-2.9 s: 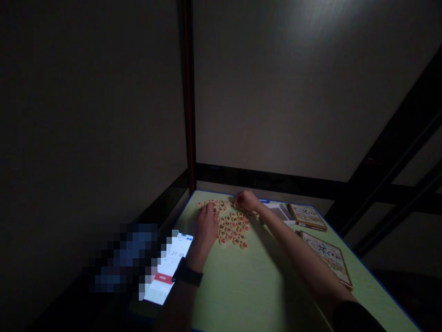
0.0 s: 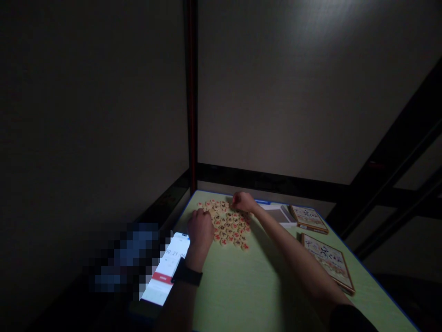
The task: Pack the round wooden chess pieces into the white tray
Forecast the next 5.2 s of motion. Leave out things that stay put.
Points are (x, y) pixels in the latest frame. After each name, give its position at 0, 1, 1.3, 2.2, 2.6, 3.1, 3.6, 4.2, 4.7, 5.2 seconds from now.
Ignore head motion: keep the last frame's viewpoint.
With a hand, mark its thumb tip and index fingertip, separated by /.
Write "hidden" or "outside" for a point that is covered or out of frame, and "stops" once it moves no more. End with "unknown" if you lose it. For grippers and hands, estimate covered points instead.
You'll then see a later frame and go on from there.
right hand: (233, 206)/(232, 204) (229, 210)/(225, 205) (230, 210)/(225, 206) (235, 201)/(229, 200) (232, 205)/(226, 207) (222, 206)/(217, 205) (218, 208)/(215, 207) (227, 215)/(224, 217) (221, 212)/(216, 213) (220, 213)/(218, 215)

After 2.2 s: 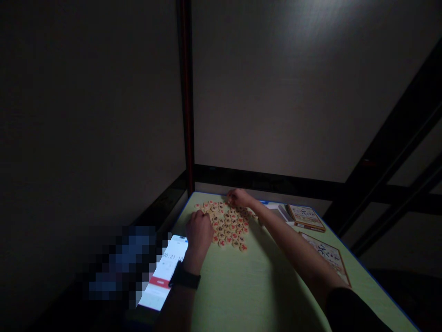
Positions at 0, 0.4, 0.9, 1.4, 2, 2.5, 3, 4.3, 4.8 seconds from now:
left hand: (205, 221)/(208, 221) (205, 222)/(208, 222) (200, 221)/(203, 221) (200, 222)/(204, 222) (202, 223)/(205, 222) (201, 222)/(205, 221) (202, 223)/(205, 222) (230, 230)/(233, 234) (224, 232)/(229, 233)
right hand: (233, 201)/(227, 201) (230, 206)/(224, 208) (220, 207)/(215, 206) (216, 210)/(213, 208) (225, 216)/(222, 218) (219, 213)/(214, 215) (218, 214)/(216, 216) (204, 211)/(192, 213) (205, 212)/(198, 216)

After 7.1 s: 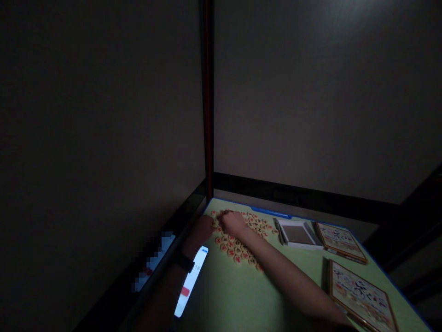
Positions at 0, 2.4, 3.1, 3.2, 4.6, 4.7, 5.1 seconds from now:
left hand: (213, 228)/(213, 228) (218, 223)/(222, 224) (217, 224)/(221, 224) (215, 223)/(219, 225) (219, 230)/(221, 230) (217, 229)/(220, 231) (215, 227)/(219, 227)
right hand: (222, 224)/(220, 223) (228, 215)/(224, 216) (232, 214)/(225, 217) (230, 215)/(224, 218) (230, 219)/(221, 222) (230, 219)/(223, 222) (226, 213)/(220, 215)

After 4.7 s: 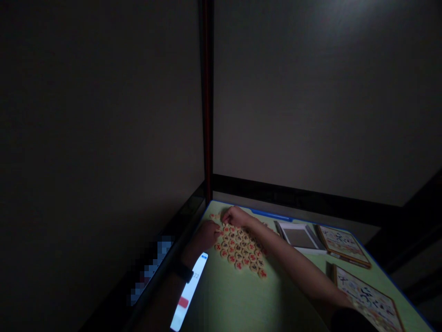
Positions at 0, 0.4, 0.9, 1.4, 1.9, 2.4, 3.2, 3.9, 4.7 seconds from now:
white cardboard tray: (300, 237) (300, 237) (300, 237) (300, 237) (300, 237) (300, 237) (300, 237) (301, 243) (303, 251)
left hand: (217, 234)/(219, 235) (214, 231)/(218, 231) (208, 221)/(216, 218) (209, 225)/(212, 228) (209, 226)/(214, 230) (210, 228)/(212, 232) (235, 248)/(235, 239) (270, 278)/(271, 257) (266, 271)/(266, 252)
right hand: (230, 222)/(222, 226) (225, 217)/(219, 218) (219, 219)/(217, 220) (225, 221)/(219, 223) (225, 218)/(219, 219) (224, 217)/(216, 219) (233, 214)/(226, 215) unknown

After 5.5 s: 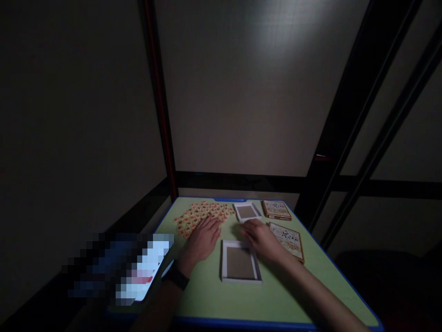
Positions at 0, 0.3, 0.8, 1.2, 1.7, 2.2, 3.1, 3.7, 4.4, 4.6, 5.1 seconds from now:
round wooden chess piece: hidden hidden hidden hidden hidden hidden (232, 235) (238, 238) (235, 245) (229, 247) (224, 247)
left hand: (220, 231)/(224, 223) (231, 248)/(234, 241) (231, 248)/(231, 248) (232, 246)/(229, 249) (225, 236)/(223, 243) (221, 233)/(221, 239) (220, 239)/(220, 242) (224, 251)/(226, 248) (223, 252)/(222, 254) (220, 247)/(221, 254) (219, 243)/(221, 252)
right hand: (244, 234)/(238, 232) (249, 220)/(248, 221) (235, 209)/(234, 212) (222, 206)/(223, 203) (222, 208)/(220, 207) (223, 206)/(219, 201) (232, 240)/(228, 236) (244, 246)/(232, 240) (239, 249)/(232, 246) (233, 252)/(227, 248) (229, 251)/(222, 247)

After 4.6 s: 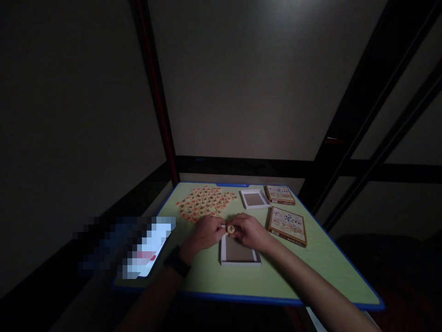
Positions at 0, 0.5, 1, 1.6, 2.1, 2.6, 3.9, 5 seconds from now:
round wooden chess piece: hidden hidden hidden hidden hidden (226, 192) (233, 232) (233, 231)
left hand: (221, 229)/(222, 236) (220, 225)/(222, 233) (228, 233)/(225, 231) (225, 233)/(226, 230) (228, 234)/(226, 232) (229, 234)/(226, 232) (226, 235)/(227, 229) (226, 229)/(223, 229)
right hand: (234, 234)/(228, 230) (230, 233)/(224, 229) (233, 235)/(225, 226) (243, 216)/(239, 215) (236, 195)/(232, 196) (230, 197)/(227, 198) (241, 235)/(232, 232) (213, 189)/(213, 186)

